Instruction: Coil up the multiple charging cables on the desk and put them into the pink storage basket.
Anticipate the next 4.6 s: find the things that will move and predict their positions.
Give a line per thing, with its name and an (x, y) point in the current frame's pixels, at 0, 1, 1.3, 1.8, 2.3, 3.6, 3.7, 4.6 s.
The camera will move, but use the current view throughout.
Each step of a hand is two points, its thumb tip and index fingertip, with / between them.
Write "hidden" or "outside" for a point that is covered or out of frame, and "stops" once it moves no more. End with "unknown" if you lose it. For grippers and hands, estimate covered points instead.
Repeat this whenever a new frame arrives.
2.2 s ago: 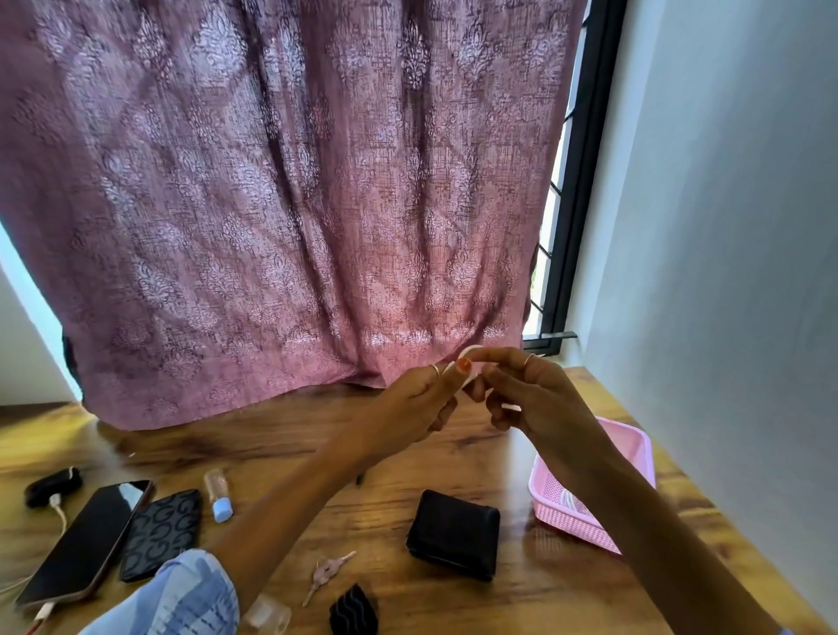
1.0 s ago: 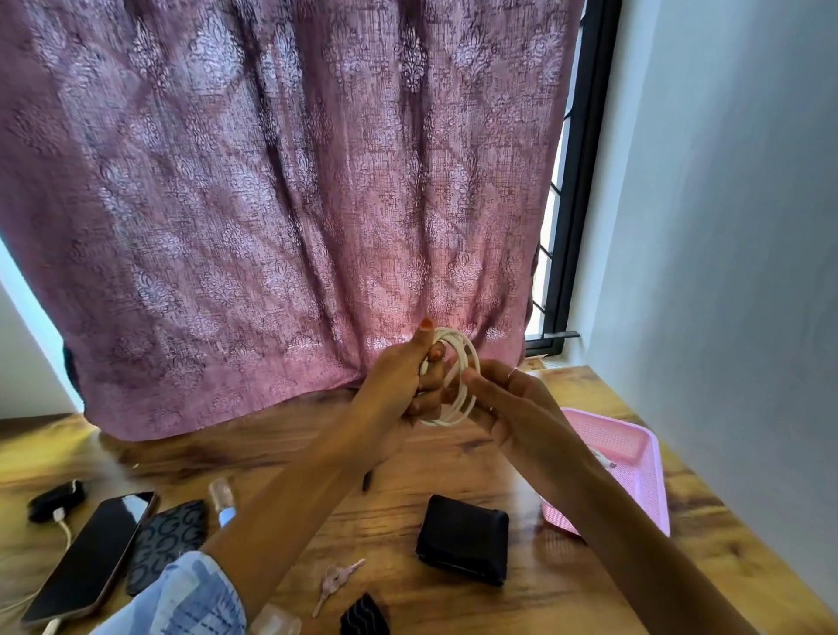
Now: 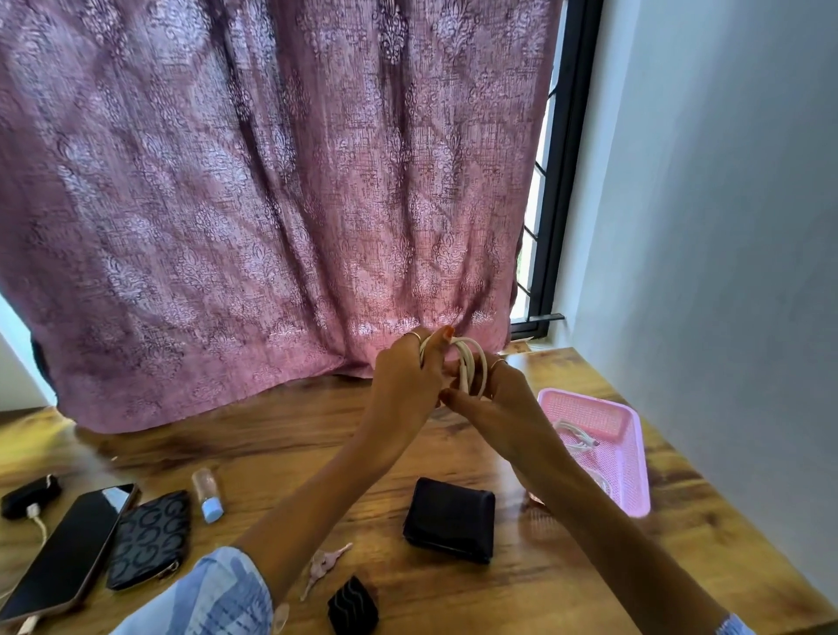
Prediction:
coiled white charging cable: (466, 368) (446, 381) (500, 395) (566, 482) (595, 459) (578, 476) stops
left hand: (447, 323)/(450, 352) (447, 324)/(440, 361) (490, 344)/(486, 373) (545, 438)/(562, 459) (567, 429)/(582, 455) (565, 486)/(557, 470) (566, 486)/(557, 468) (513, 489)/(506, 447)
right hand: (438, 390)/(435, 371) (522, 382)/(515, 375) (529, 409)/(541, 408) (586, 508)/(591, 501) (624, 460)/(625, 461) (608, 472)/(604, 472) (605, 472)/(602, 470) (534, 523)/(526, 516)

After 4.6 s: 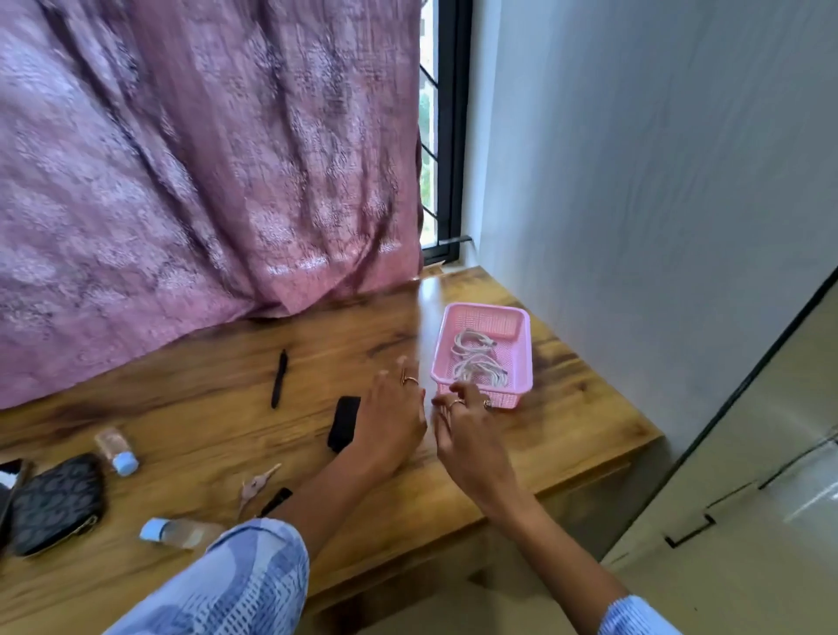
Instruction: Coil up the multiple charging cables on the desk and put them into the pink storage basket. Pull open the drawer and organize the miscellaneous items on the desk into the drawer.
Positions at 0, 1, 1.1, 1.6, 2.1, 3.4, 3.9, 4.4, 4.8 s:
coiled white charging cable: (481, 369) (481, 369) (481, 369) (481, 369) (481, 369) (481, 369) (479, 371) (492, 391) (486, 562)
pink storage basket: (483, 354) (483, 354) (483, 354) (483, 354) (483, 354) (483, 354) (483, 354) (494, 367) (472, 518)
wooden desk drawer: (478, 550) (439, 571) (443, 566) (440, 577) outside outside stops
left hand: (418, 387)/(412, 353) (351, 590)/(355, 517) (349, 587)/(356, 517) outside/(375, 593) outside (419, 562)/(413, 506) (418, 547)/(408, 469) (425, 549)/(410, 473) (324, 604)/(349, 547)
right hand: (435, 409)/(430, 406) (438, 568)/(394, 557) (448, 567)/(404, 558) outside outside (497, 471)/(506, 467) (518, 366)/(524, 374) (540, 389)/(537, 397) (532, 515)/(516, 511)

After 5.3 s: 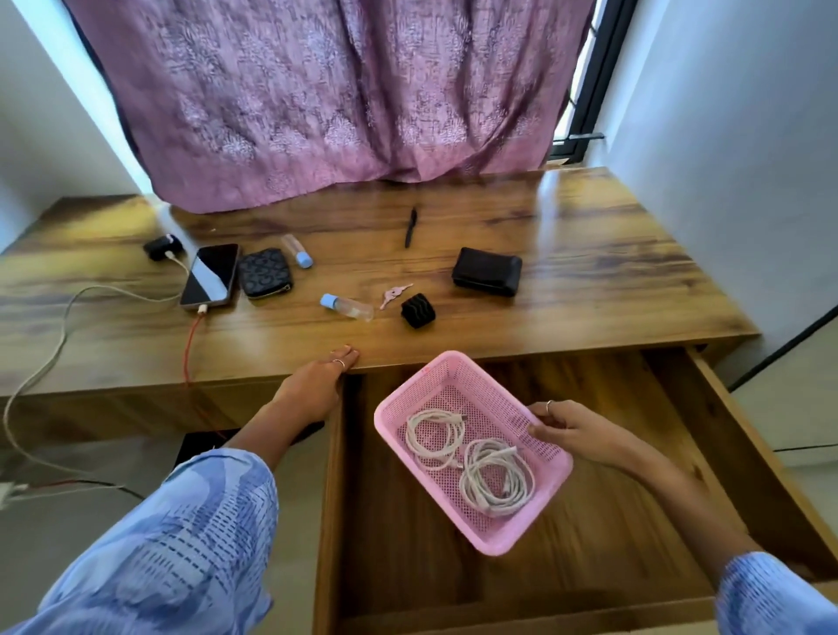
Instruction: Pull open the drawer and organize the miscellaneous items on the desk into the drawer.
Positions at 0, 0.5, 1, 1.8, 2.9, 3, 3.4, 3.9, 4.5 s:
coiled white charging cable: (496, 477) (428, 462) (396, 444) stops
pink storage basket: (473, 450) (420, 437) (397, 425) stops
small black ridged clip: (418, 310) (418, 310) (418, 310) (414, 312) (476, 422) stops
small clear bottle with blue cap: (347, 306) (347, 306) (347, 306) (347, 306) (347, 306) (347, 306) (347, 306) (343, 304) (387, 321)
left hand: (336, 387)/(357, 344) (328, 377)/(357, 343) (339, 369)/(352, 347) (346, 354)/(348, 358) (348, 374)/(356, 345) (350, 374)/(355, 353) (349, 365)/(352, 366) (344, 355)/(346, 360) (344, 353)/(346, 355)
right hand: (525, 428)/(512, 424) (466, 438)/(462, 440) (443, 402)/(453, 423) (411, 311)/(426, 304) (476, 419)/(491, 417) (476, 418)/(490, 418) (487, 336)/(486, 345) (354, 305)/(361, 297) (383, 338)/(388, 320)

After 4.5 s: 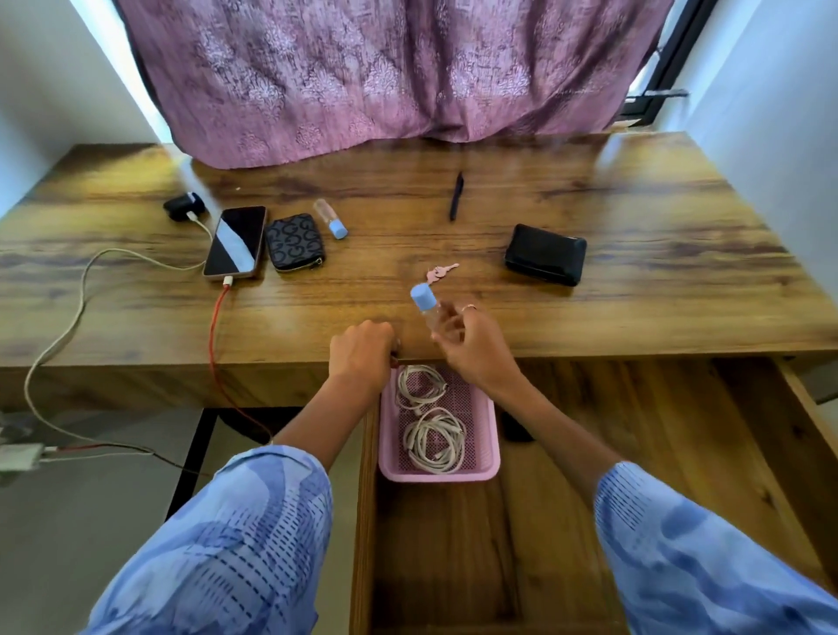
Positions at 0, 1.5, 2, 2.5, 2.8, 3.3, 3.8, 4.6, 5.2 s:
small clear bottle with blue cap: (433, 310) (447, 534) stops
small clear bottle with blue cap: (330, 219) (330, 219) (330, 219) (327, 218) (331, 221) (425, 324) (509, 525) (502, 536) (500, 534)
left hand: (383, 343)/(385, 345) (359, 365)/(364, 331) (316, 362)/(314, 340) (321, 359)/(314, 333) (324, 358)/(314, 329) (313, 360)/(317, 346) (376, 382)/(373, 339) (392, 375)/(375, 355) (483, 357)/(468, 329)
right hand: (429, 330)/(435, 309) (456, 425)/(435, 417) (375, 288)/(367, 279) (331, 232)/(352, 226) (338, 232)/(352, 232) (439, 316)/(442, 302) (515, 531)/(504, 495) (506, 552)/(490, 508) (604, 329)/(602, 317)

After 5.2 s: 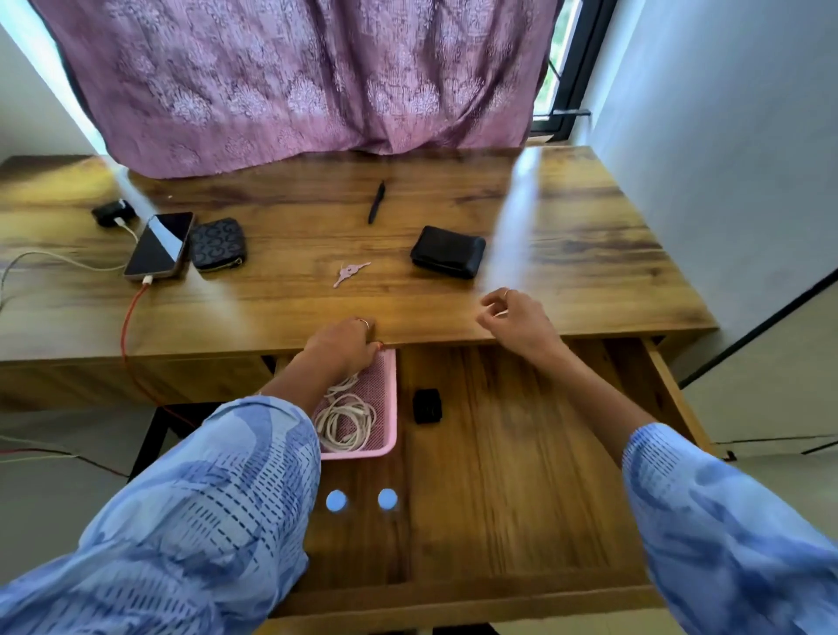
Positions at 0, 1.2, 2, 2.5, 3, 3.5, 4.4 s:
black leather wallet: (448, 251) (446, 255) (475, 467) (469, 479) stops
bunch of small keys: (350, 272) (350, 272) (350, 272) (350, 272) (350, 272) (350, 272) (383, 272)
left hand: (380, 343)/(372, 319) (397, 347)/(376, 307) (382, 354)/(374, 314) (382, 350)/(375, 314) (385, 346)/(368, 317) stops
right hand: (478, 312)/(481, 303) (450, 267)/(476, 245) (480, 444)/(489, 430) (476, 454)/(489, 440) (456, 349)/(456, 345) (372, 289)/(368, 252) (385, 272)/(386, 271)

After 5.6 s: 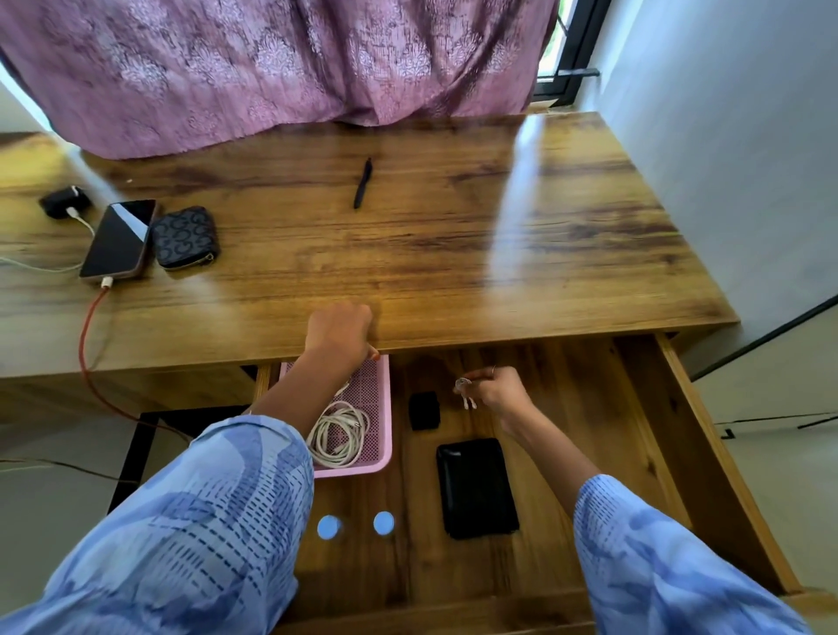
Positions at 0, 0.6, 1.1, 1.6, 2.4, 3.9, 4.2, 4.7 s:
black pen: (363, 182) (363, 182) (363, 182) (363, 182) (369, 175) (530, 447) (527, 433) (527, 433)
left hand: (376, 352)/(360, 330) (381, 354)/(367, 333) (384, 355)/(361, 321) (382, 345)/(369, 328) (374, 322)/(380, 308) (367, 376)/(365, 324) (371, 370)/(369, 324) (261, 353)/(259, 322)
right hand: (457, 389)/(459, 380) (466, 396)/(469, 392) (456, 340)/(452, 338) (390, 262)/(395, 244) (384, 192)/(373, 193) (516, 420)/(527, 413) (507, 389)/(517, 391) (335, 343)/(343, 349)

